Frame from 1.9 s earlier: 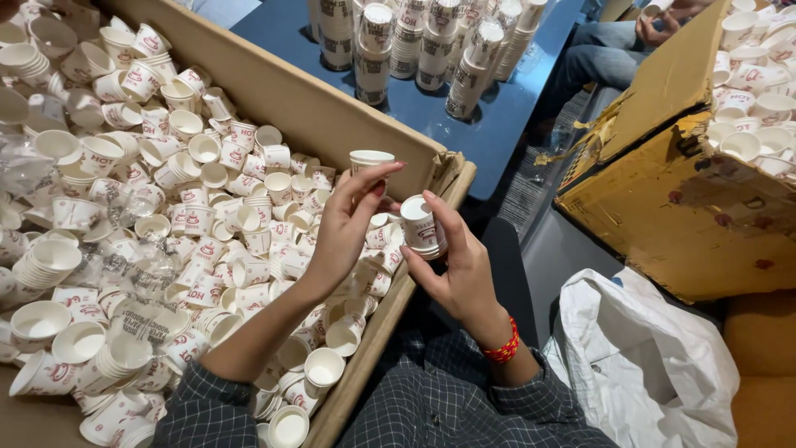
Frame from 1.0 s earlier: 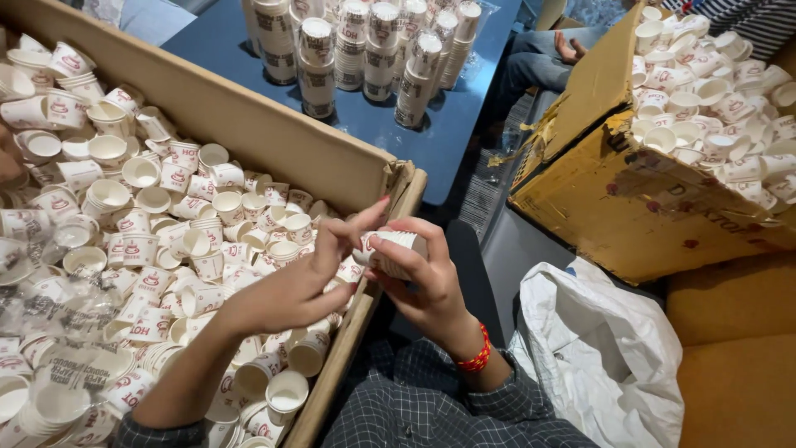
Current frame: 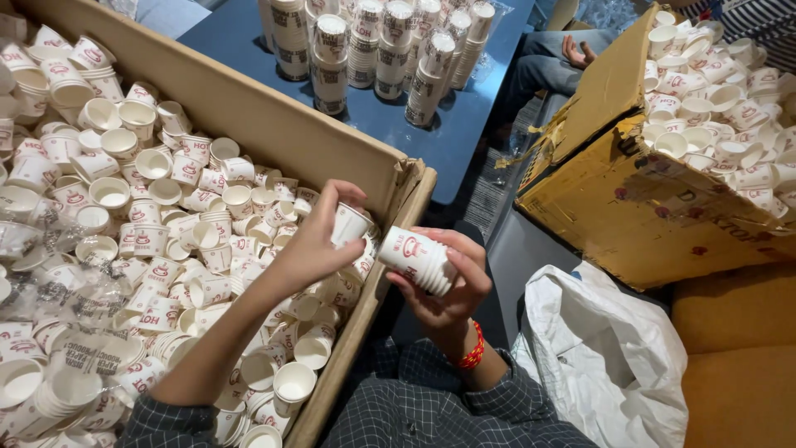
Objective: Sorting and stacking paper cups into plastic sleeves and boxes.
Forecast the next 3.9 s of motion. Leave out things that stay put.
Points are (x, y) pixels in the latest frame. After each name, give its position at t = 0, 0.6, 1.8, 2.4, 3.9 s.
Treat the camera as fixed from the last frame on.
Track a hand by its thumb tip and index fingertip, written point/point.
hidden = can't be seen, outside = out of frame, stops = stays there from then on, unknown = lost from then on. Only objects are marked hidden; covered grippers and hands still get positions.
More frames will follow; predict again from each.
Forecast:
stack of white paper cups: (419, 260) (378, 261) (398, 231) (429, 237) (393, 249)
white paper cup with red print: (350, 225) (356, 254) hidden hidden hidden
left hand: (360, 235)/(359, 199) (354, 274)/(372, 206) (356, 225)/(380, 199) (364, 232)/(373, 202) (342, 219)/(331, 187)
right hand: (389, 276)/(448, 251) (359, 285)/(364, 240) (386, 251)/(408, 220) (409, 251)/(445, 220) (377, 269)/(390, 232)

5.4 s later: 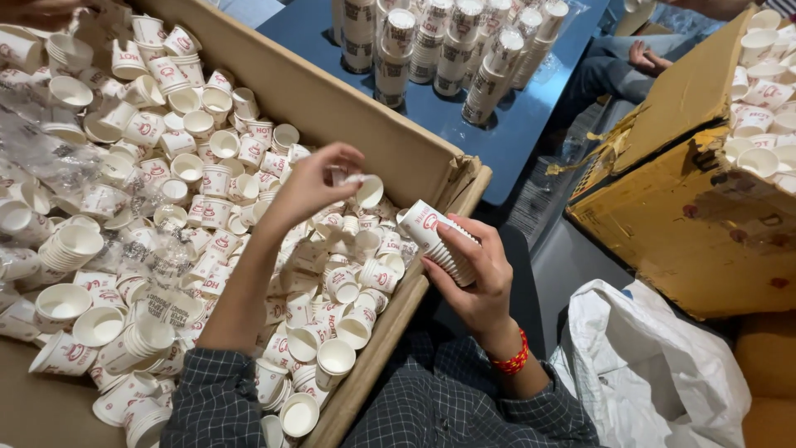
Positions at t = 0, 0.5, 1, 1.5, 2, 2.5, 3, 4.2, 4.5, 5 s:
stack of white paper cups: (442, 241) (452, 255) (450, 245) (458, 261) (463, 256) (432, 253) (432, 253) (458, 244) (457, 242) (464, 250)
white paper cup with red print: (362, 189) (401, 199) (400, 183) (400, 206) (446, 230) hidden hidden hidden hidden hidden
white paper cup with red print: hidden hidden hidden hidden hidden hidden hidden (426, 200) (442, 216) hidden
left hand: (360, 187)/(362, 164) (387, 192)/(397, 169) (383, 222)/(412, 195) (407, 228)/(417, 191) (428, 241)/(444, 190) (376, 215)/(369, 179) (379, 250)/(390, 219) (397, 234)/(426, 177) (392, 246)/(429, 195) (382, 193)/(407, 159)
right hand: (425, 261)/(443, 226) (424, 270)/(457, 244) (435, 272)/(460, 235) (436, 276)/(469, 244) (441, 270)/(480, 238) (417, 274)/(441, 240) (417, 273)/(440, 239) (438, 260)/(466, 224) (438, 266)/(471, 219) (418, 275)/(479, 223)

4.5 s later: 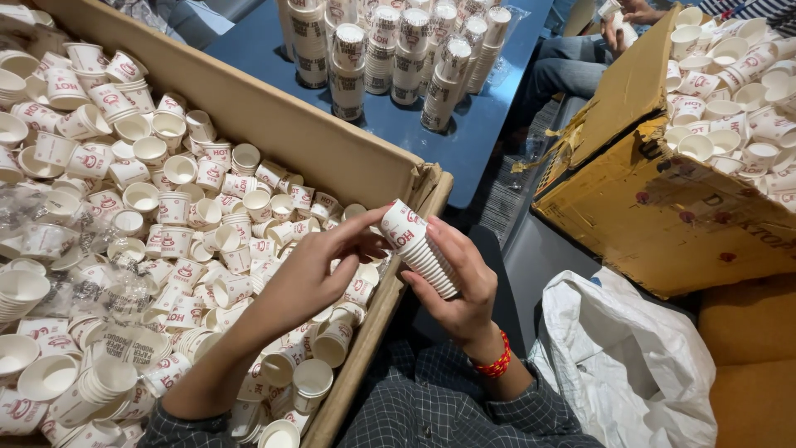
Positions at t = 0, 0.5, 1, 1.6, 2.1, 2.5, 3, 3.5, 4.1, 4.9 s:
stack of white paper cups: (420, 249) (429, 257) (404, 255) (386, 246) (384, 246) (388, 248) (384, 247) (383, 247) (379, 247) (357, 253)
short stack of nested paper cups: hidden hidden (352, 252) (338, 196) hidden hidden hidden hidden hidden hidden
white paper cup with red print: hidden hidden hidden hidden hidden hidden (317, 244) (320, 164) (305, 213) (337, 227)
white paper cup with red print: hidden hidden hidden hidden hidden hidden hidden (295, 193) (277, 250) (303, 256)
left hand: (357, 260)/(388, 205) (342, 208)/(362, 172) (346, 272)/(346, 249) (315, 204)/(319, 160) (308, 206)/(340, 159) (321, 275)/(323, 239) (309, 277)/(311, 242) (295, 165)/(318, 168) (251, 192)/(297, 196) (307, 209)/(332, 224)
right hand: (405, 274)/(431, 225) (386, 286)/(438, 228) (377, 282)/(414, 231) (374, 274)/(393, 213) (369, 283)/(419, 220) (373, 282)/(414, 224) (370, 283)/(406, 225) (371, 283)/(407, 227) (369, 283)/(401, 224) (360, 295)/(371, 222)

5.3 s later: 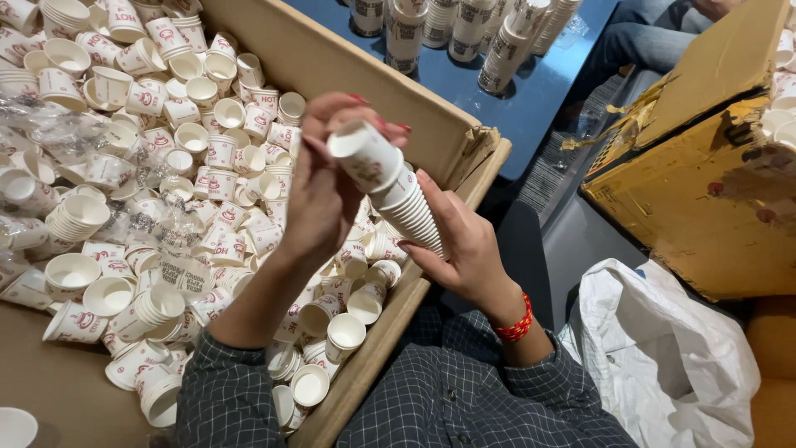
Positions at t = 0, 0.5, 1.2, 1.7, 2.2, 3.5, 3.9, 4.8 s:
stack of white paper cups: (400, 199) (562, 137) (524, 99) stops
white paper cup with red print: hidden hidden (390, 190) (443, 169) (553, 146) hidden hidden hidden
left hand: (318, 136)/(357, 110) (386, 154)/(388, 93) (388, 209)/(386, 193) (432, 181)/(447, 180) (440, 200)/(441, 147) unknown
right hand: (403, 247)/(423, 172) (503, 174)/(555, 136) (521, 158)/(564, 132) (439, 208)/(461, 159) (524, 156)/(570, 123) (637, 344)/(666, 346) (614, 354)/(650, 364) (618, 350)/(635, 357)

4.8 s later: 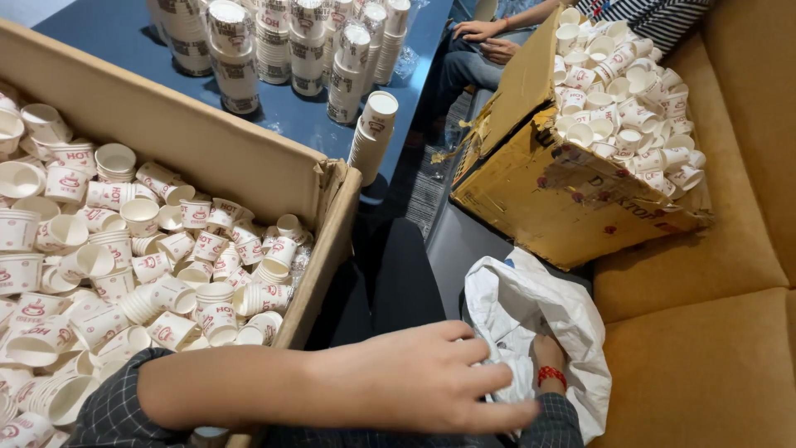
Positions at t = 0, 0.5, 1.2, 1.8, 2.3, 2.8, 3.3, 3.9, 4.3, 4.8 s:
clear plastic sleeve: hidden (468, 288) (437, 190) (427, 253) (418, 246) (370, 227) (411, 223) (370, 239) (370, 199) (426, 206)
left hand: (476, 410)/(525, 403) (421, 363)/(477, 329) (383, 197)/(385, 181) (405, 201)/(419, 175) (394, 194)/(397, 191) (380, 132)/(381, 140) (392, 148)/(394, 150) (391, 159)/(397, 149) (391, 139)/(387, 96) (391, 178)/(391, 173)
right hand: (519, 330)/(533, 331) (503, 325)/(500, 324) (515, 159)/(505, 166) (422, 222)/(405, 217) (429, 190)/(426, 198) (414, 136)/(395, 147) (414, 166)/(390, 161) (391, 204)/(381, 193) (399, 188)/(402, 187) (419, 179)/(422, 187)

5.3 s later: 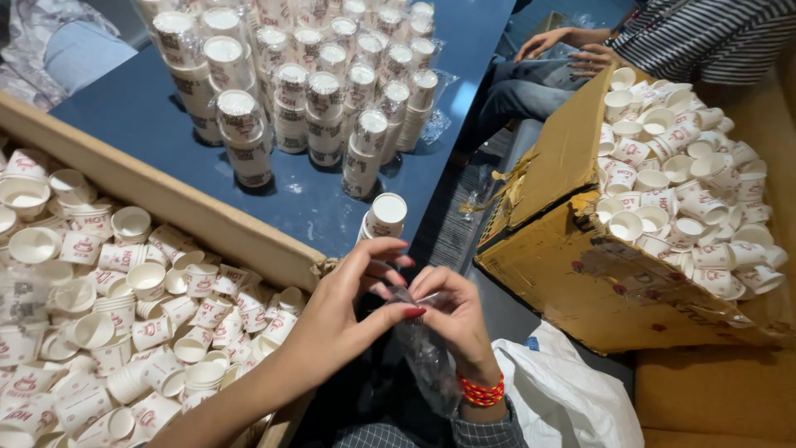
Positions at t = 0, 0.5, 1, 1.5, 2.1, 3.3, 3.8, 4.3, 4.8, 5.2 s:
clear plastic sleeve: (429, 355) (416, 369) (388, 379) (516, 356) (457, 368) (401, 377) (354, 388) (442, 369) (414, 363) (404, 387)
left hand: (410, 300)/(404, 257) (398, 286)/(402, 284) (411, 301)/(400, 298) (417, 323)/(423, 299) (416, 332)/(395, 337) (421, 325)/(405, 323) (418, 312)/(422, 280) (421, 313)/(420, 310) (416, 303)/(420, 290) (406, 277)/(412, 274)
right hand: (418, 303)/(422, 295) (429, 327)/(409, 311) (407, 322)/(401, 309) (451, 314)/(448, 306) (493, 299)/(474, 292) (429, 331)/(422, 319) (435, 293)/(430, 301) (432, 279)/(429, 287) (447, 262)/(439, 267) (431, 284)/(423, 284)

